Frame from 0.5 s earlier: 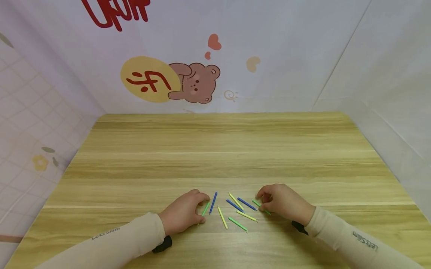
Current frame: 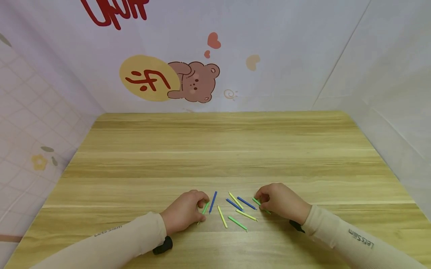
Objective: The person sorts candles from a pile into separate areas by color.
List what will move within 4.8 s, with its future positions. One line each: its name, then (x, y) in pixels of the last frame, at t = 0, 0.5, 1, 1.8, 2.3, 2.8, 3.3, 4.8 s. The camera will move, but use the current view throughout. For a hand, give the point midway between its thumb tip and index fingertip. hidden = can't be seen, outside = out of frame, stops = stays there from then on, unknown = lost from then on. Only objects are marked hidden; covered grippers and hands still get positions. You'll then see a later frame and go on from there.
green candle: (262, 205) (261, 206) (260, 206) (255, 187) (247, 168) (241, 156) (236, 149) (237, 147)
right hand: (259, 206) (259, 207) (259, 206) (255, 185) (247, 166) (241, 154) (237, 147) (236, 146)

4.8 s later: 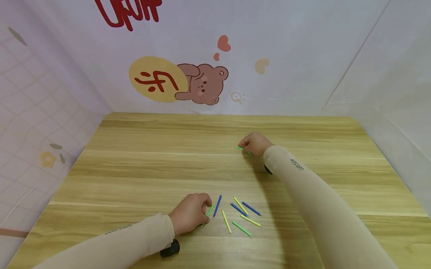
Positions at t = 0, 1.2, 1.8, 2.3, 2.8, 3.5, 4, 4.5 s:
right hand: (243, 149) (244, 148) (248, 153) (251, 165) (252, 178) (251, 192) (249, 204) (245, 219)

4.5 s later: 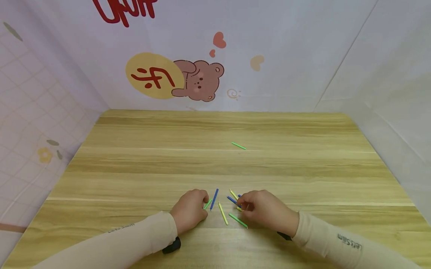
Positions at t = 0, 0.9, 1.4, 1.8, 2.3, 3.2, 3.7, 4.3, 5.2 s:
green candle: (204, 208) (205, 207) (203, 203) (201, 186) (205, 166) (226, 147) (226, 145) (231, 145) (236, 145)
left hand: (206, 211) (204, 212) (203, 206) (201, 188) (206, 168) (225, 150) (228, 147) (231, 146) (234, 145)
right hand: (241, 212) (239, 222) stops

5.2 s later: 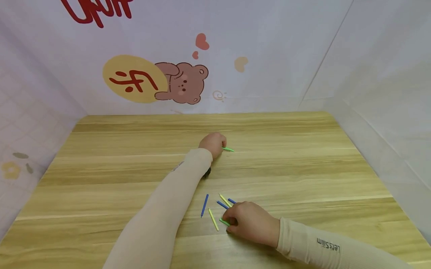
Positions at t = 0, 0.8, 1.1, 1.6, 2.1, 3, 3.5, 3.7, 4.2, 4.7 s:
left hand: (222, 148) (223, 148) (223, 148) (222, 144) (220, 141) (213, 156) (209, 172) (208, 177) (208, 189) (206, 195)

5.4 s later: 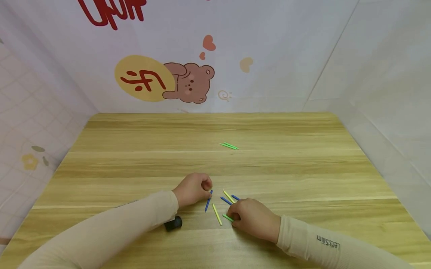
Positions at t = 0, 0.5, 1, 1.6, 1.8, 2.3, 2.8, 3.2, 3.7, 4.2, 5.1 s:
green candle: (232, 220) (232, 221) (232, 222) (230, 217) (231, 214) (234, 188) (236, 166) (236, 160) (234, 153) (231, 150) (232, 145)
right hand: (233, 225) (233, 224) (234, 224) (233, 220) (232, 216) (236, 189) (239, 167) (237, 160) (235, 152) stops

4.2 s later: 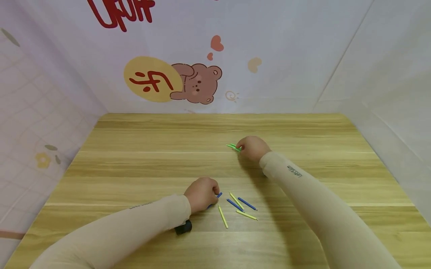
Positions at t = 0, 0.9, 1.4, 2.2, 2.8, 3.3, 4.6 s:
right hand: (240, 151) (239, 153) (238, 150) (239, 148) (242, 151) (241, 157) (247, 190)

